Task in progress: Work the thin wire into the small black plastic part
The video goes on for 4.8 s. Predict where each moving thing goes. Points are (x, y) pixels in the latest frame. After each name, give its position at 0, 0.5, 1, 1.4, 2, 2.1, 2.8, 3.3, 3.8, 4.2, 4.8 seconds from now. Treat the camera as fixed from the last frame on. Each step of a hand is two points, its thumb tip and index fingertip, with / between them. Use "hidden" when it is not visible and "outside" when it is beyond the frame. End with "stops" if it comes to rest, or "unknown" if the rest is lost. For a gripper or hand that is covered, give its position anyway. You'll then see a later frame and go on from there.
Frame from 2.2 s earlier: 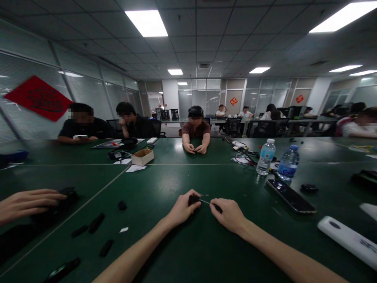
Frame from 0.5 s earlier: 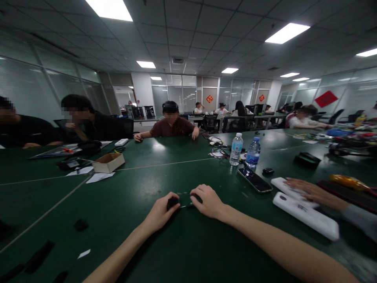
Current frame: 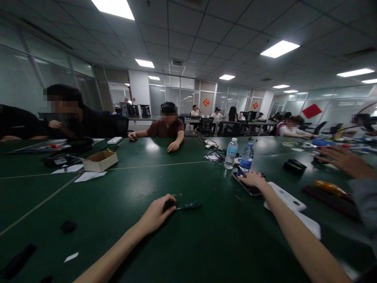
right hand: (239, 175)/(245, 174) (261, 191)/(252, 178) (253, 179)/(254, 171) (242, 185)/(248, 174) (235, 185)/(244, 176) (235, 185)/(244, 176) (245, 179)/(246, 174) (248, 185)/(244, 175) (242, 181)/(245, 176) (246, 184)/(245, 176) (248, 183)/(246, 177)

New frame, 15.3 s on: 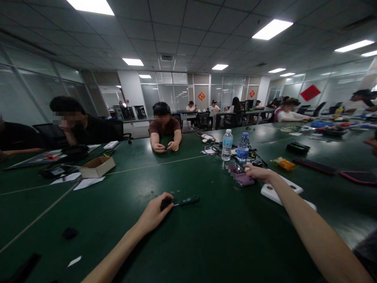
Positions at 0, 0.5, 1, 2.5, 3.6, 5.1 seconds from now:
smartphone: (240, 175) (240, 175) (240, 174) (239, 154) (234, 167) (236, 173)
right hand: (247, 177)/(242, 167) (251, 179)/(243, 167) (233, 175)/(241, 162) (234, 162)/(247, 148) (233, 173)/(239, 164) (187, 204)/(187, 203)

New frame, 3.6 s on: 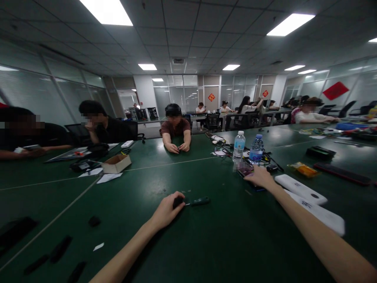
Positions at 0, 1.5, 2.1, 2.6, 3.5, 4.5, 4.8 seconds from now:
small black plastic part: (178, 202) (176, 201) (173, 196) (173, 198) (179, 204) stops
left hand: (183, 203)/(185, 199) (183, 205)/(183, 198) (180, 199)/(179, 193) (181, 202)/(181, 196) (185, 209)/(185, 202) stops
right hand: (245, 176)/(252, 167) (198, 204)/(198, 203) (197, 199)/(195, 197) (197, 202)/(195, 199) (198, 208)/(201, 211) stops

